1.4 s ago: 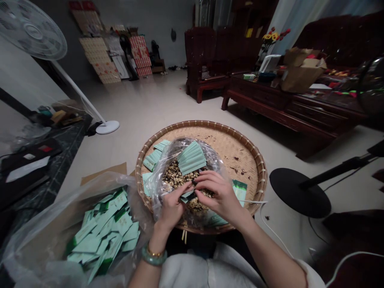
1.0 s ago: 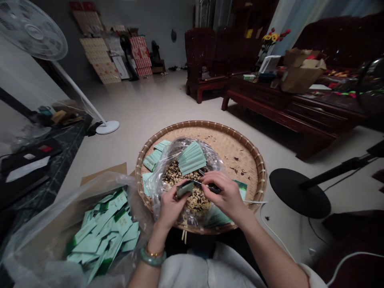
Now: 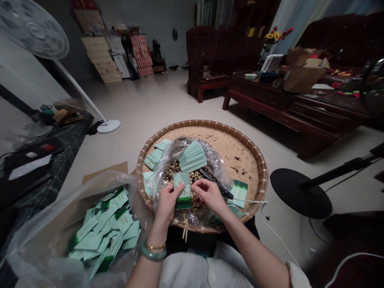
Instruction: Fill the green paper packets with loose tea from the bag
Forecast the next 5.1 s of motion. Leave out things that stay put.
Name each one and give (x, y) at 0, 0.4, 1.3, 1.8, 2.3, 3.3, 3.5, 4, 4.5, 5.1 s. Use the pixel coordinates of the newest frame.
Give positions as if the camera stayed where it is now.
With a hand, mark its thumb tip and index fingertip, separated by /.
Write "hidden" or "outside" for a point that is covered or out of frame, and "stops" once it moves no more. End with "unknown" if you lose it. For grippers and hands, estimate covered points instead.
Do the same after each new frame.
green paper packet: (182, 190) (184, 187) (185, 195) (190, 192) (187, 193) (188, 190) (187, 188) (192, 192) (194, 188) (192, 185)
black handheld heat sealer: (216, 185) (216, 185) (216, 185) (216, 185) (216, 185) (212, 180) (211, 180) (212, 183) (210, 179) (219, 181)
left hand: (186, 184)/(186, 187) (193, 194)/(190, 186) (190, 195)/(190, 184) (190, 195)/(190, 178) (187, 197)/(192, 179) (196, 196)/(194, 194) (195, 194)/(192, 192) (199, 197)/(196, 195) (193, 192)/(194, 195) (186, 191)/(189, 195)
right hand: (189, 187)/(192, 190) (196, 184)/(194, 185) (203, 202)/(198, 204) (206, 190)/(204, 190) (197, 193)/(191, 195) (205, 181)/(204, 175) (208, 190)/(206, 174) (212, 188)/(207, 177) (207, 180)/(204, 177) (213, 182)/(209, 176)

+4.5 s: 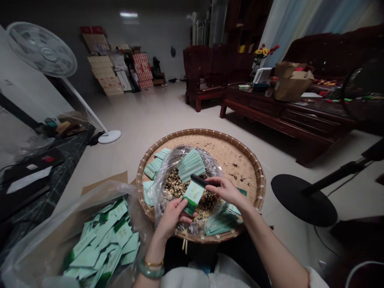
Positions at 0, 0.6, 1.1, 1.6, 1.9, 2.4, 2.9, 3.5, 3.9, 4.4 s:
green paper packet: (193, 196) (191, 192) (190, 195) (187, 192) (189, 194) (197, 203) (197, 197) (134, 225) stops
black handheld heat sealer: (208, 186) (215, 187) (212, 195) (220, 191) (214, 192) hidden hidden (208, 194) (212, 188) (210, 186)
left hand: (191, 200)/(193, 203) (185, 198)/(188, 203) (185, 205)/(189, 209) (180, 209)/(185, 210) (182, 208)/(186, 211) (186, 206)/(192, 212) (176, 203)/(183, 207) (187, 185)/(188, 179) (188, 179)/(186, 169) (177, 178)/(180, 174)
right hand: (205, 187)/(202, 184) (211, 189)/(208, 183) (208, 198)/(206, 192) (216, 196)/(216, 186) (213, 197)/(212, 190) (198, 186)/(200, 192) (205, 181)/(204, 186) (207, 189)/(205, 187) (214, 196)/(212, 179) (215, 194)/(208, 178)

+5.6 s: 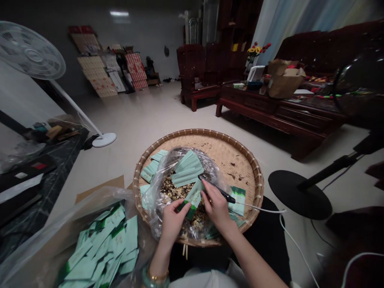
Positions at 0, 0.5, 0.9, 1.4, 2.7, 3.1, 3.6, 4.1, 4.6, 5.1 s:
green paper packet: (193, 199) (192, 200) (191, 201) (194, 205) (183, 193) (179, 191) (179, 190) (180, 191) (184, 194) (183, 196)
left hand: (190, 203)/(190, 202) (185, 203)/(185, 201) (184, 203)/(182, 201) (186, 205)/(186, 201) (181, 199)/(177, 186) (180, 199)/(173, 186) (179, 199)/(173, 186) (179, 199)/(174, 186) (181, 201)/(181, 188) (182, 201)/(182, 188)
right hand: (204, 193)/(200, 180) (205, 197)/(201, 198) (204, 201)/(201, 202) (198, 205)/(195, 209) (202, 211)/(198, 197) (190, 218)/(182, 195) (190, 220)/(182, 198) (192, 214)/(185, 209) (198, 194)/(195, 191) (190, 195)/(179, 188)

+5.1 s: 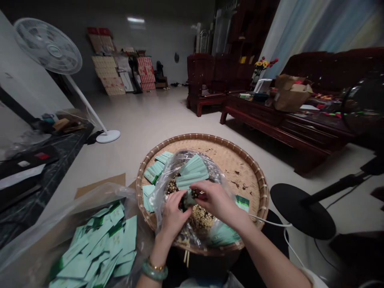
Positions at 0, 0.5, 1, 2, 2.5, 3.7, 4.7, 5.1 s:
green paper packet: (188, 199) (188, 199) (189, 199) (190, 200) (189, 200) (192, 201) (200, 203) (200, 209)
left hand: (187, 205)/(189, 191) (186, 204)/(187, 191) (187, 205)/(187, 191) (187, 205)/(188, 192) (186, 205)/(187, 191) (190, 206)/(188, 192) (197, 218)/(195, 208) (200, 204)/(199, 205)
right hand: (197, 199)/(187, 191) (217, 214)/(210, 209) (213, 215)/(205, 212) (206, 200)/(203, 196) (200, 195)/(195, 193) (202, 199)/(199, 201) (213, 196)/(216, 201) (203, 207)/(205, 204)

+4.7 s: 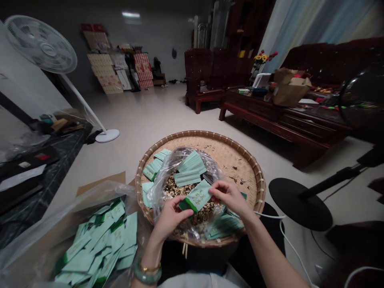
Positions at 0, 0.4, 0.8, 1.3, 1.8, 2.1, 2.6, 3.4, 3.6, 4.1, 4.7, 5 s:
green paper packet: (197, 198) (197, 203) (196, 201) (199, 205) (198, 206) (195, 202) (187, 209) (194, 205) (189, 201) (188, 203) (196, 205) (196, 201)
black handheld heat sealer: (211, 182) (211, 182) (211, 182) (211, 182) (211, 182) (211, 182) (211, 182) (211, 182) (213, 186) (218, 186) (212, 190) (212, 189)
left hand: (194, 212)/(192, 202) (197, 198)/(196, 199) (201, 208)/(199, 200) (198, 216)/(200, 206) (196, 217)/(199, 200) (195, 212)/(195, 200) (191, 212)/(188, 208) (201, 203)/(199, 200) (197, 197)/(196, 197) (197, 202)/(195, 198) (201, 205)/(201, 204) (195, 199)/(197, 205)
right hand: (209, 190)/(213, 195) (199, 201)/(202, 198) (199, 201)/(202, 204) (204, 202)/(201, 208) (196, 210)/(197, 212) (202, 193)/(201, 196) (199, 228)/(191, 202) (202, 188)/(202, 190) (210, 190)/(210, 180) (215, 192)/(212, 181) (207, 192)/(204, 187) (208, 191)/(205, 185)

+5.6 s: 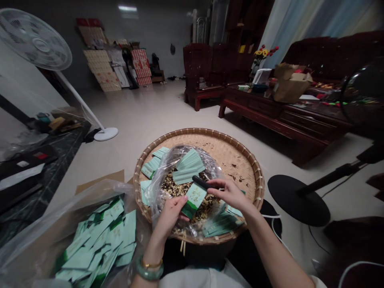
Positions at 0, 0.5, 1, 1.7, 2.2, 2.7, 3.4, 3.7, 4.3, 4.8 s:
green paper packet: (193, 200) (191, 195) (190, 195) (130, 195) hidden hidden hidden hidden hidden hidden
green paper packet: hidden hidden hidden (185, 179) (185, 180) (185, 179) (195, 207) (195, 209) (197, 201) (202, 206)
black handheld heat sealer: (209, 189) (211, 186) (210, 200) stops
left hand: (190, 197)/(193, 205) (187, 195)/(190, 202) (186, 195)/(187, 202) (143, 205)/(152, 188) (173, 193)/(173, 188) (171, 190)/(172, 185) (190, 201)/(183, 188) (191, 202)/(184, 192) (190, 203)/(191, 199) (187, 203)/(186, 191)
right hand: (207, 191)/(205, 186) (210, 190)/(207, 184) (209, 184)/(206, 180) (211, 173)/(205, 178) (198, 175)/(194, 173) (198, 173)/(195, 173) (200, 192)/(195, 183) (201, 194)/(196, 191) (203, 198)/(207, 203) (206, 201)/(200, 213)

